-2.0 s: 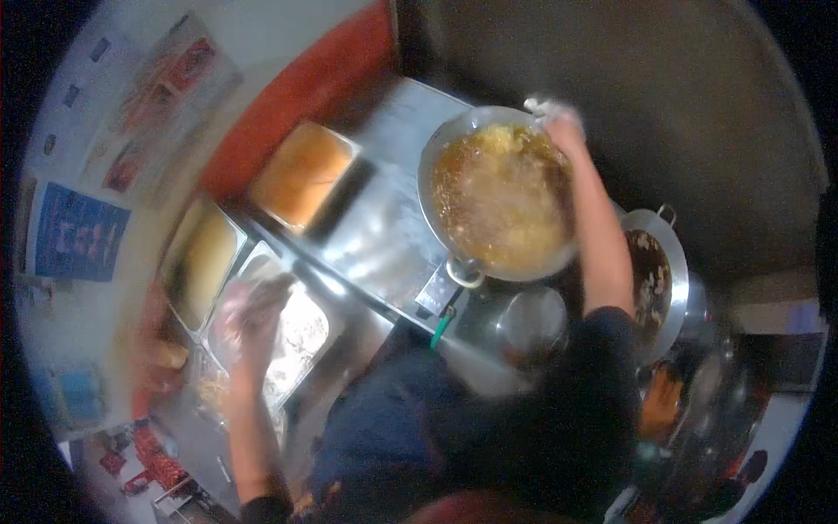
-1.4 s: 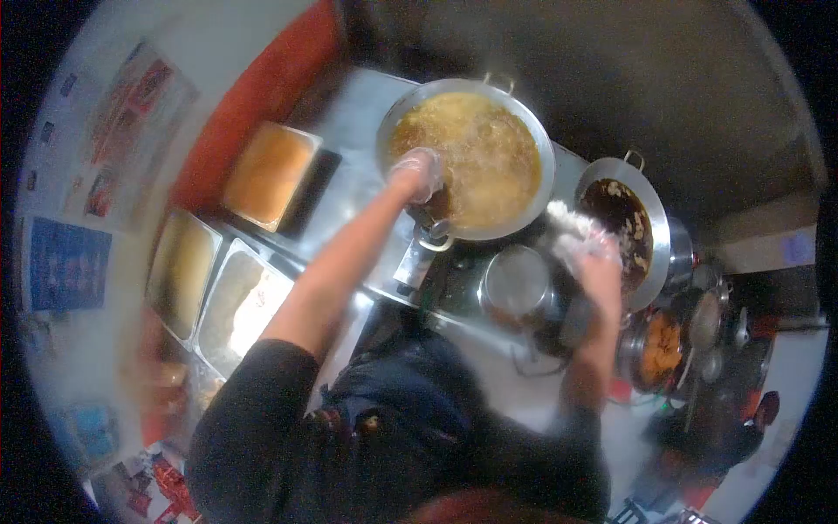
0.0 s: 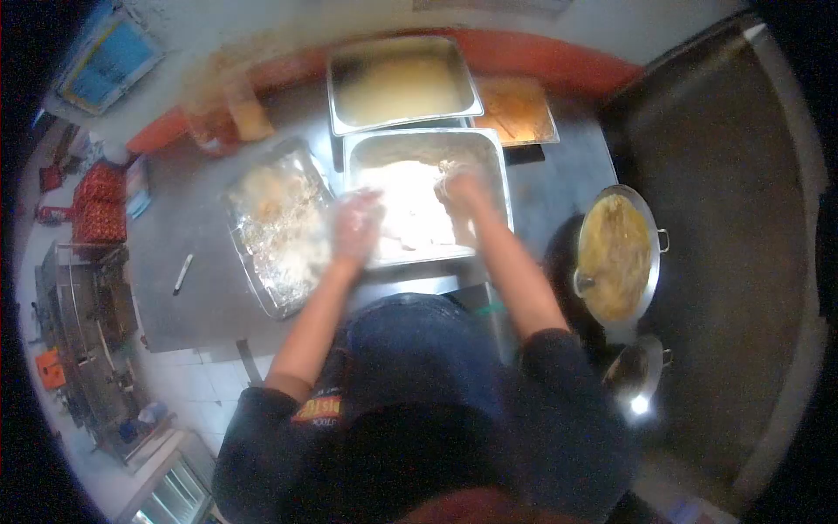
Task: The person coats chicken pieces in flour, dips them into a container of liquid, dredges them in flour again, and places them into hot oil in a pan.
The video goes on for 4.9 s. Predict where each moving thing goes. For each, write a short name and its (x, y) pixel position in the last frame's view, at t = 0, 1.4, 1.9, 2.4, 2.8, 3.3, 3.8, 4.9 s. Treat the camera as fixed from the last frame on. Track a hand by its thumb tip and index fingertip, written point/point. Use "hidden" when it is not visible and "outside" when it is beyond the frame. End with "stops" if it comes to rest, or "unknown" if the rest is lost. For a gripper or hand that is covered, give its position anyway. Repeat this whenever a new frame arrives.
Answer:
flour-coated chicken piece: (449, 183) (612, 262) hidden hidden hidden hidden hidden hidden
flour-coated chicken piece: hidden hidden hidden hidden hidden hidden (393, 169) (420, 188)
left hand: (382, 212)/(381, 197) (384, 215)/(387, 200) (394, 221)/(398, 200) (390, 228)/(386, 227) (382, 199)/(384, 192) (386, 181)/(384, 178) (412, 180)/(408, 178) (422, 193)/(420, 190)
right hand: (448, 182)/(454, 182) (617, 259)/(617, 259) (602, 241)/(603, 230) (440, 221)/(447, 219) (450, 194)/(454, 179) (448, 183)/(454, 177) (435, 181)/(444, 170) (437, 193)/(445, 181)

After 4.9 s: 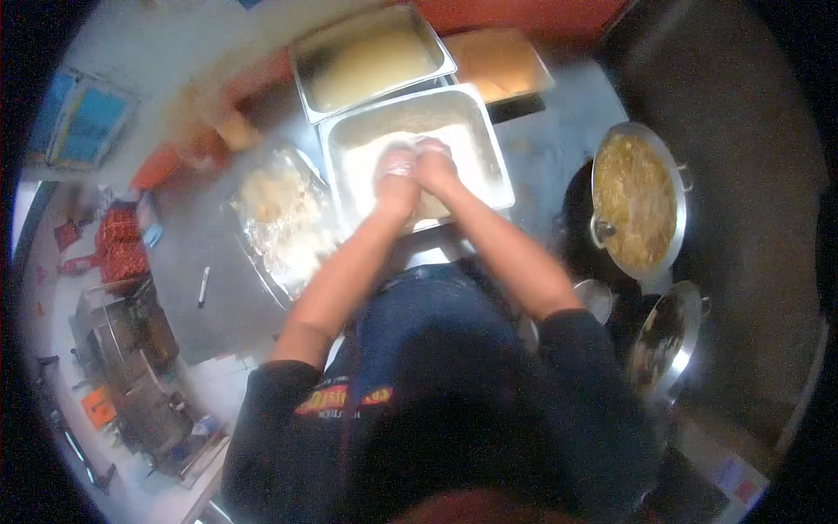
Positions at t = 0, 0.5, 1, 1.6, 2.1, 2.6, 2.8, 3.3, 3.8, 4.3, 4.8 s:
flour-coated chicken piece: (426, 149) (487, 153) (659, 210) (676, 242) (684, 254) hidden hidden hidden hidden hidden hidden
flour-coated chicken piece: (398, 157) (376, 179) (388, 187) (410, 174) (578, 151) (668, 171) (644, 153) hidden hidden hidden hidden
left hand: (401, 162)/(399, 160) (383, 175)/(371, 169) (378, 185)/(370, 167) (403, 183)/(389, 166) (581, 169)/(580, 149) (670, 173)/(666, 165) (651, 156)/(647, 147) (529, 109)/(570, 81) (386, 207)/(381, 206) (373, 167)/(374, 167) (380, 195)/(383, 195)
right hand: (417, 159)/(425, 145) (510, 163)/(505, 148) (668, 220)/(670, 207) (683, 242)/(685, 241) (703, 279)/(702, 277) (648, 371)/(653, 367) (627, 381)/(633, 379) (630, 256)/(631, 242) (401, 185)/(411, 179) (415, 143)/(422, 141) (441, 180)/(446, 175)

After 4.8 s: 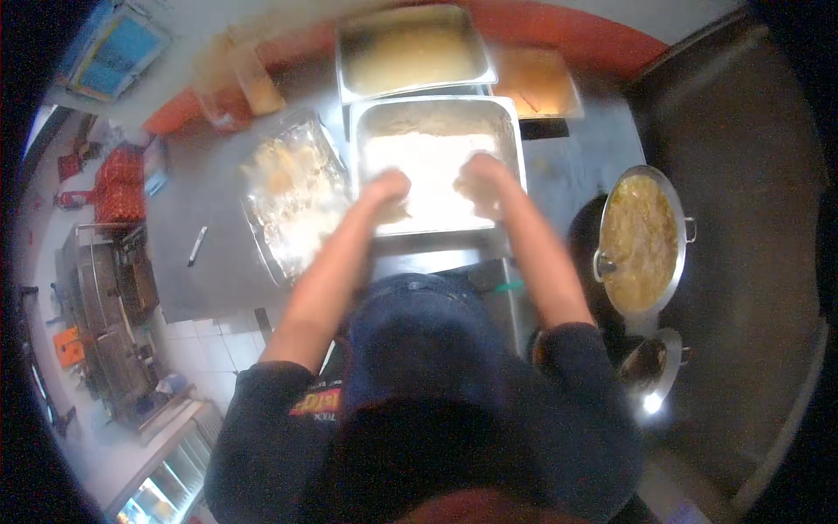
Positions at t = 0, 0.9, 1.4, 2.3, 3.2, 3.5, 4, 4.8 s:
left hand: (397, 189)/(399, 189) (404, 156)/(406, 157) (422, 143)/(419, 141) (426, 151)/(415, 146) (411, 148)/(415, 147) (418, 146)/(413, 141) (416, 142)/(411, 140) (401, 142)/(395, 140)
right hand: (462, 186)/(467, 182) (446, 167)/(449, 160) (445, 166)/(447, 163) (431, 164)/(436, 167) (444, 156)/(443, 159) (434, 165)/(437, 162) (430, 164)/(431, 161) (446, 148)/(452, 145)

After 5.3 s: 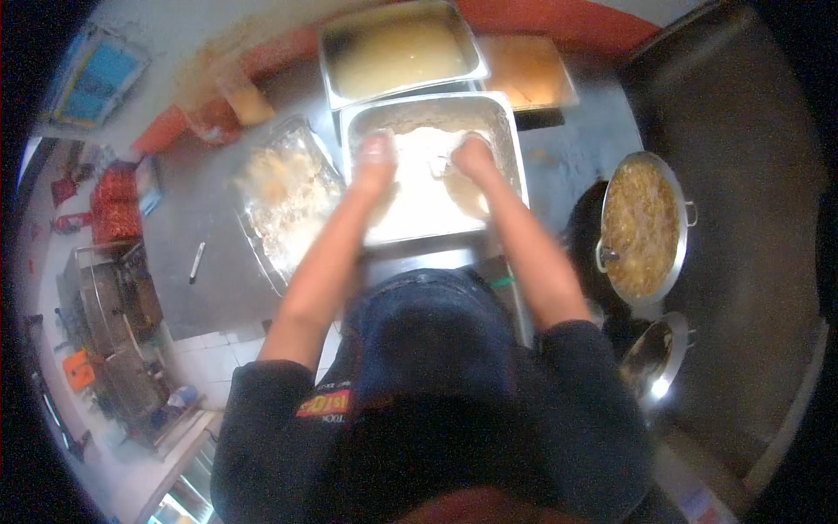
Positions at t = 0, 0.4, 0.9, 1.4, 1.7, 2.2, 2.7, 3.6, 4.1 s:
flour-coated chicken piece: (448, 160) (442, 157) (436, 144) (442, 162) (531, 144) (695, 205) (681, 223) hidden hidden
flour-coated chicken piece: (380, 151) (400, 147) (406, 154) (395, 167) (374, 149) (371, 167) (435, 169) (666, 289) (654, 290)
left hand: (388, 151)/(386, 143) (420, 153)/(418, 151) (417, 163)/(413, 161) (405, 165)/(401, 150) (384, 158)/(377, 140) (368, 167)/(357, 148) (416, 166)/(414, 148) (664, 285)/(671, 279) (644, 237)/(660, 233)
right hand: (458, 148)/(461, 149) (438, 152)/(444, 149) (432, 153)/(437, 150) (450, 157)/(456, 149) (541, 141)/(537, 127) (698, 206)/(699, 201) (687, 224)/(689, 223) (659, 369)/(667, 363) (623, 376)/(627, 369)

